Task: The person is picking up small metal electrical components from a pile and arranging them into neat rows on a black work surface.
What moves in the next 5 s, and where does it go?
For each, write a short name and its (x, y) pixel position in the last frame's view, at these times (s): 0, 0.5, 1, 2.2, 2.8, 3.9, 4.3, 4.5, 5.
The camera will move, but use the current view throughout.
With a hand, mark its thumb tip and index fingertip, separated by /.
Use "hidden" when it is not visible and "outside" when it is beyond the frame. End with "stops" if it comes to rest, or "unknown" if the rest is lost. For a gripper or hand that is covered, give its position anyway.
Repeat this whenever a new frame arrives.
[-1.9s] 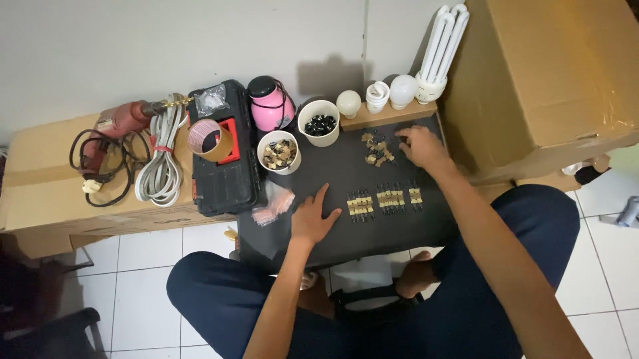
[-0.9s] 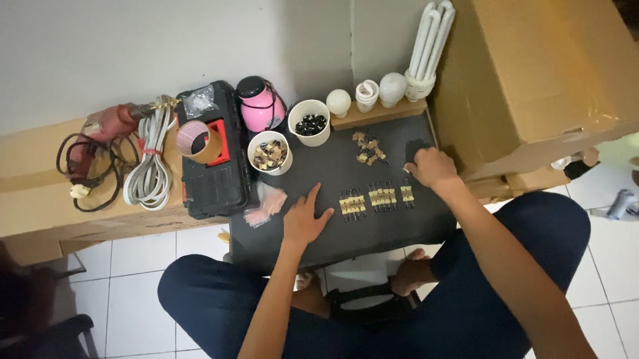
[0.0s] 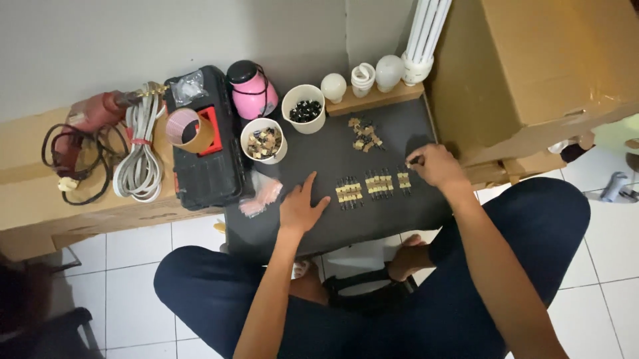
small gold binder clip: (408, 166) (411, 174) (411, 174) (413, 175) (413, 176) (413, 181) stops
right hand: (414, 165)/(408, 160) (415, 174)/(411, 173) (414, 173)/(413, 174) (415, 175)/(410, 170) (416, 179)/(412, 170) (415, 182)/(413, 179) stops

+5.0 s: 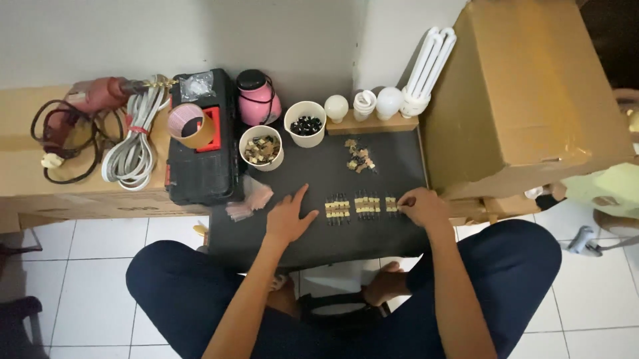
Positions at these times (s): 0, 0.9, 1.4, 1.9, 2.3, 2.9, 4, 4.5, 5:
small gold binder clip: hidden hidden (372, 166) (373, 164) (380, 169) (386, 170) (393, 176) (397, 185) (399, 187)
right hand: (401, 207)/(397, 205) (400, 208)/(400, 205) (385, 180)/(385, 176) (378, 173)/(379, 169) (386, 167)/(385, 164) (386, 168)/(386, 161) (394, 174)/(390, 166) (399, 183)/(396, 175) (400, 186)/(400, 177)

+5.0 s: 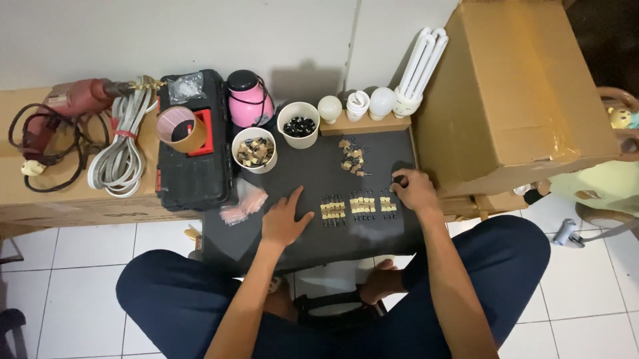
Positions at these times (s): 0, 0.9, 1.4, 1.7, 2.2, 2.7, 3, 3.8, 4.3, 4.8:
small gold binder clip: (393, 186) (393, 187) (392, 191) (392, 193) (393, 198) stops
right hand: (395, 185)/(394, 176) (394, 187)/(395, 178) (395, 188)/(395, 181) (395, 190)/(396, 182) (394, 194)/(391, 186) (394, 193)/(392, 185) (388, 180)/(387, 174) (369, 175)/(368, 176) (365, 173)/(365, 169) (367, 177)/(371, 168)

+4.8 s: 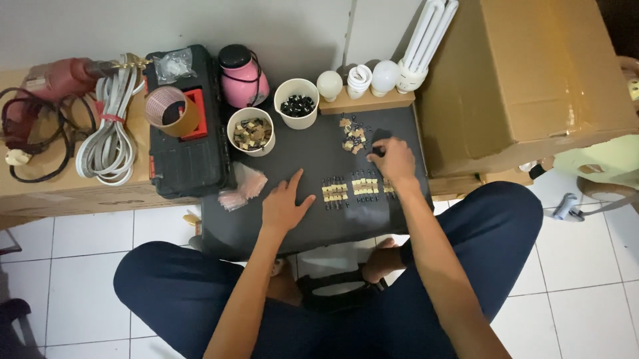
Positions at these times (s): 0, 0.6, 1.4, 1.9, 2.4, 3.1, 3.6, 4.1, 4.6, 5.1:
small gold binder clip: (370, 158) (402, 154) (402, 177) stops
small gold binder clip: hidden hidden hidden (357, 149) (358, 149) (376, 137) (376, 147) (382, 150) (400, 150) (409, 166)
right hand: (370, 158)/(374, 148) (403, 159)/(400, 149) (403, 173)/(402, 167) (398, 164)/(397, 159) (367, 149)/(373, 143) (385, 142)/(383, 141) (385, 146)/(379, 143) (384, 147)/(389, 139) (403, 151)/(397, 143) (411, 167)/(407, 159)

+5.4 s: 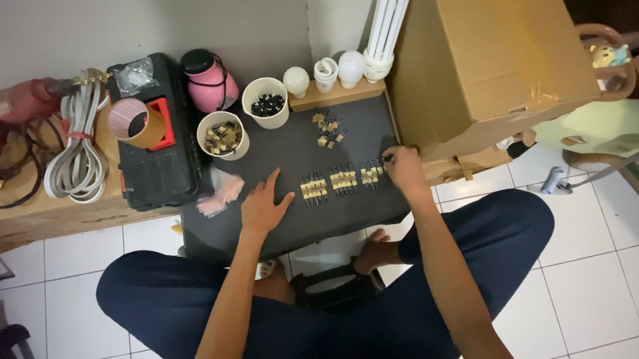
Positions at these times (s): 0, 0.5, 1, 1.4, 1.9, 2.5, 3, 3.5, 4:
small gold binder clip: hidden hidden hidden (339, 139) (337, 140) (353, 140) (380, 150) (391, 159) (393, 166)
right hand: (390, 164)/(386, 156) (386, 163)/(384, 153) (372, 152)/(374, 144) (352, 144)/(356, 137) (339, 137)/(349, 127) (354, 139)/(357, 132) (384, 150)/(388, 152) (393, 158)/(400, 161) (399, 171)/(402, 169)

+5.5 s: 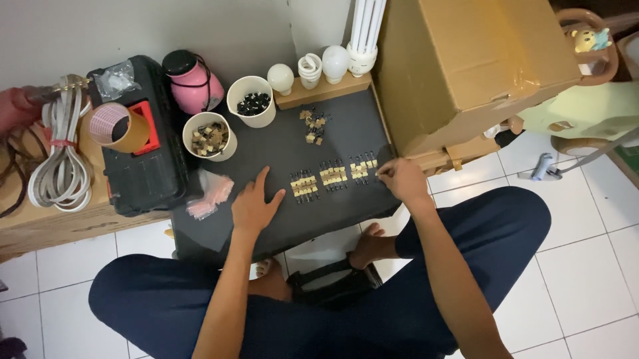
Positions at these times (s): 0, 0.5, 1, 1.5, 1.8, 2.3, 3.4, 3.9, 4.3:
small gold binder clip: hidden hidden hidden hidden hidden (320, 122) (322, 121) (332, 117) (353, 128)
right hand: (382, 177)/(378, 173) (377, 174)/(371, 173) (374, 173)/(368, 174) (373, 159)/(368, 155) (359, 145)/(356, 139) (351, 129)/(348, 125) (332, 124)/(331, 121) (338, 120)/(336, 120) (360, 132)/(361, 129)

